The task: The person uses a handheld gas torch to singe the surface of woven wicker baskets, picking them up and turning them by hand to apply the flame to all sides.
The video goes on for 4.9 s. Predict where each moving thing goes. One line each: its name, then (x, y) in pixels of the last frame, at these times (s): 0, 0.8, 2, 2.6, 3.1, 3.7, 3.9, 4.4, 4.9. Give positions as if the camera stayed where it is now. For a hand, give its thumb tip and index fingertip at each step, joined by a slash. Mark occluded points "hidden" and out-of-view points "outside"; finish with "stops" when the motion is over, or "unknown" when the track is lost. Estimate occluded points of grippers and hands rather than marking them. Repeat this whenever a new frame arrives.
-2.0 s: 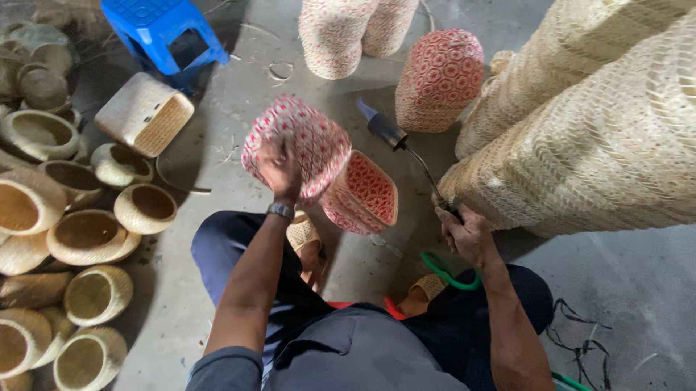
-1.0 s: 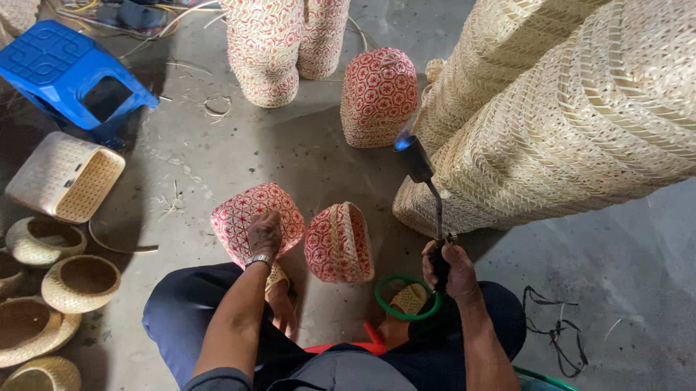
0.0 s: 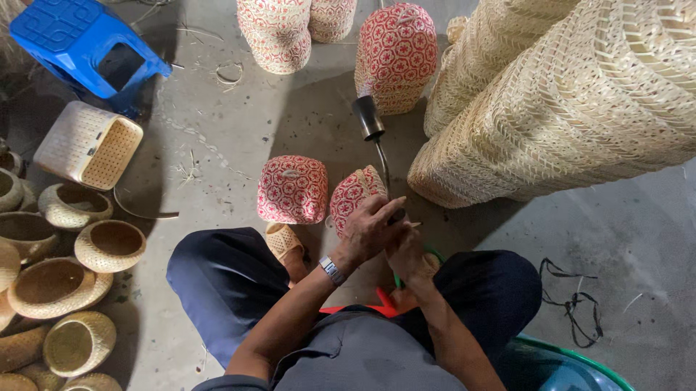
handheld gas torch: (382, 159) (379, 165) (344, 197) (330, 207) (340, 187) (336, 182) (338, 176) (345, 166) (376, 164)
red-patterned woven basket: (293, 189) (293, 189) (293, 189) (293, 189) (302, 183) (296, 193) (294, 188) (282, 133) (283, 127)
left hand: (404, 224)/(403, 197) (401, 231)/(402, 208) (231, 167)/(224, 162) (241, 150)/(234, 146) (287, 170)/(284, 179) (302, 183)/(295, 192) (295, 184)/(294, 188) (273, 144)/(270, 156) (257, 138)/(253, 139)
right hand: (387, 233)/(393, 229) (386, 234)/(390, 233) (371, 235)/(380, 231) (350, 232)/(363, 230) (354, 213)/(368, 211) (358, 202)/(371, 206) (358, 198)/(372, 203) (367, 199)/(372, 202) (402, 210)/(408, 214)

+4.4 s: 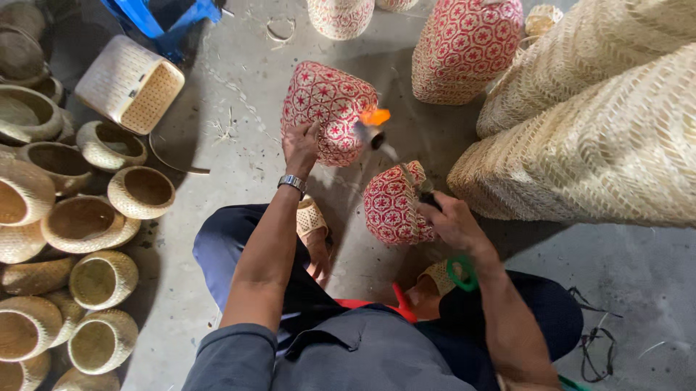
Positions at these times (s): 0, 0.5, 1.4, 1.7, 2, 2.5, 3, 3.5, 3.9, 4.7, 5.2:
handheld gas torch: (398, 163) (436, 169) (413, 198) (414, 193) (423, 177) (427, 179) (454, 156) (480, 132) (498, 146) (485, 136) (450, 119)
red-patterned woven basket: (329, 112) (338, 110) (318, 82) (314, 66) (329, 75) (346, 107) (351, 123) (361, 135) (355, 127) (346, 113) (347, 107)
left hand: (318, 123)/(313, 135) (307, 118)/(303, 117) (261, 98)/(273, 106) (288, 101)/(287, 105) (303, 119)/(298, 112) (315, 144)/(323, 137) (323, 175)/(328, 162) (327, 181)/(332, 169) (317, 176)/(326, 162) (279, 129)/(290, 131) (282, 131)/(293, 126)
right hand: (418, 204)/(420, 206) (456, 224)/(458, 227) (461, 255)/(451, 241) (457, 244)/(453, 243) (461, 234)/(455, 229) (477, 237)/(469, 234) (509, 208)/(517, 218) (556, 176)/(567, 189) (554, 193)/(562, 209) (544, 189)/(556, 213) (520, 190)/(513, 189)

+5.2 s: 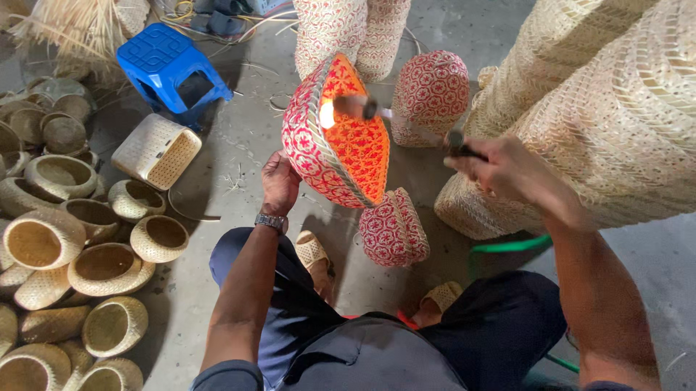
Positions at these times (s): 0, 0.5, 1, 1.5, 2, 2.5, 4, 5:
handheld gas torch: (402, 119) (424, 114) (439, 97) (417, 104) (378, 161) (367, 174) (381, 162) (354, 158)
red-patterned woven basket: (335, 130) (340, 138) (375, 158) (392, 198) (350, 140) (316, 125) (308, 127) (347, 135)
left hand: (286, 153)/(294, 149) (296, 160)/(303, 152) (334, 188)/(341, 175) (339, 200)/(344, 191) (324, 186)/(324, 177) (307, 181)/(282, 164) (307, 186)/(279, 168) (320, 180)/(316, 166)
right hand: (458, 163)/(459, 169) (473, 168)/(484, 184) (427, 164)/(441, 179) (431, 161)/(447, 164) (400, 201)/(409, 199) (393, 207)/(409, 205) (402, 201)/(415, 203) (387, 202)/(396, 195)

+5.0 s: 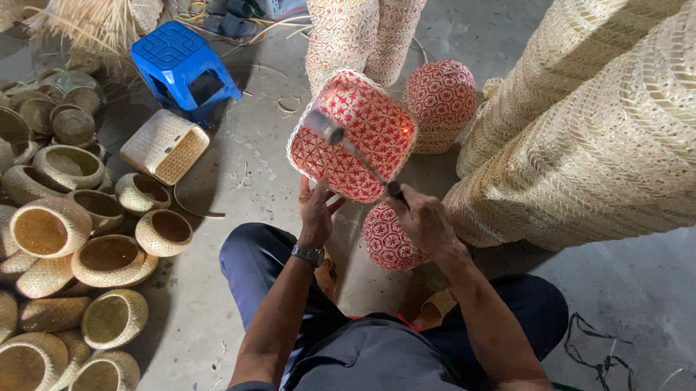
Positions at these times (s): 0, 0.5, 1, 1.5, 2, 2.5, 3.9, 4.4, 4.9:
handheld gas torch: (359, 157) (391, 137) (403, 162) (426, 106) (412, 125) (386, 171) (375, 151) (354, 154) (364, 156)
red-patterned woven basket: (352, 135) (348, 142) (326, 139) (359, 159) (387, 202) (362, 164) (345, 144) (344, 149) (347, 139)
left hand: (324, 178)/(320, 165) (320, 176)/(311, 164) (304, 178)/(290, 162) (347, 211)/(348, 200) (346, 189)/(329, 156) (320, 186)/(320, 180) (324, 184)/(314, 169) (321, 183)/(306, 166) (324, 180)/(310, 164)
right hand: (390, 201)/(399, 194) (404, 189)/(415, 187) (424, 203)/(431, 203) (408, 172)/(425, 174) (435, 181)/(445, 183) (423, 208)/(428, 204) (395, 189)/(406, 189) (393, 190)/(404, 185) (391, 189)/(398, 189)

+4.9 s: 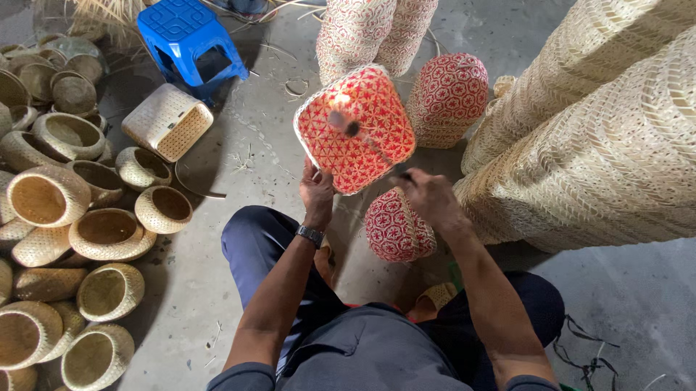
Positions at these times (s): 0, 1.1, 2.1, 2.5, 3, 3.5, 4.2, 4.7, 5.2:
handheld gas torch: (372, 147) (438, 117) (421, 134) (404, 135) (403, 137) (396, 134) (380, 144) (381, 137) (405, 130)
red-patterned woven basket: (355, 128) (277, 112) (222, 306) (223, 322) (212, 282) (184, 240) (149, 187) stops
left hand: (328, 168)/(315, 151) (263, 146)/(248, 127) (275, 345)/(259, 319) (278, 344)/(264, 310) (249, 283)/(247, 271) (236, 260)/(194, 285) (194, 210)/(175, 230) (198, 215)/(180, 228) (185, 203)/(162, 210)
right hand: (397, 182)/(404, 182) (459, 174)/(469, 170) (446, 179)/(452, 192) (431, 178)/(437, 185) (432, 180)/(438, 190) (423, 174)/(429, 184) (403, 176)/(410, 183) (402, 173)/(408, 180) (433, 173)/(436, 177)

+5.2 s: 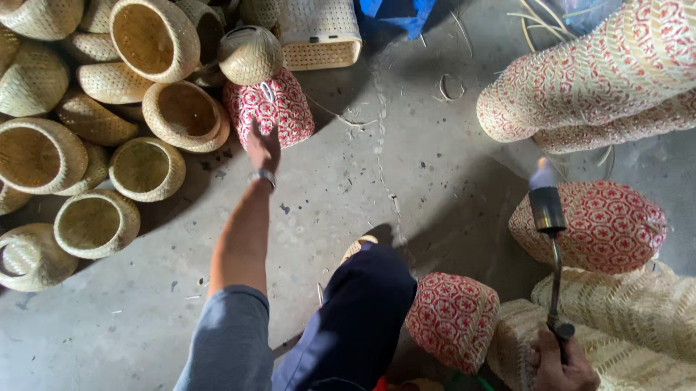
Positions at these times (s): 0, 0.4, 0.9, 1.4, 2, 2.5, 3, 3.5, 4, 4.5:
handheld gas torch: (556, 263) (551, 270) (524, 255) (550, 259) (542, 272) (550, 280) (619, 363) outside (549, 336) (504, 301)
red-patterned woven basket: (269, 106) (269, 106) (269, 106) (282, 114) (288, 99) stops
small round wicker basket: (250, 55) (248, 58) (262, 8) (276, 3) stops
left hand: (275, 124)/(249, 113) (257, 76)/(235, 33) (257, 81)/(266, 60) (292, 134)/(253, 104) (305, 130)/(278, 109) (320, 224)/(302, 200) (403, 221)/(395, 185) (430, 349)/(426, 324) (444, 330)/(434, 291) (443, 311)/(430, 278)
right hand: (548, 335)/(543, 337) (540, 329)/(541, 331) (522, 312)/(524, 311) (538, 325)/(535, 325) (533, 344)/(532, 342) (534, 350)/(532, 348) outside outside (517, 387)/(525, 383) (470, 323)/(472, 320)

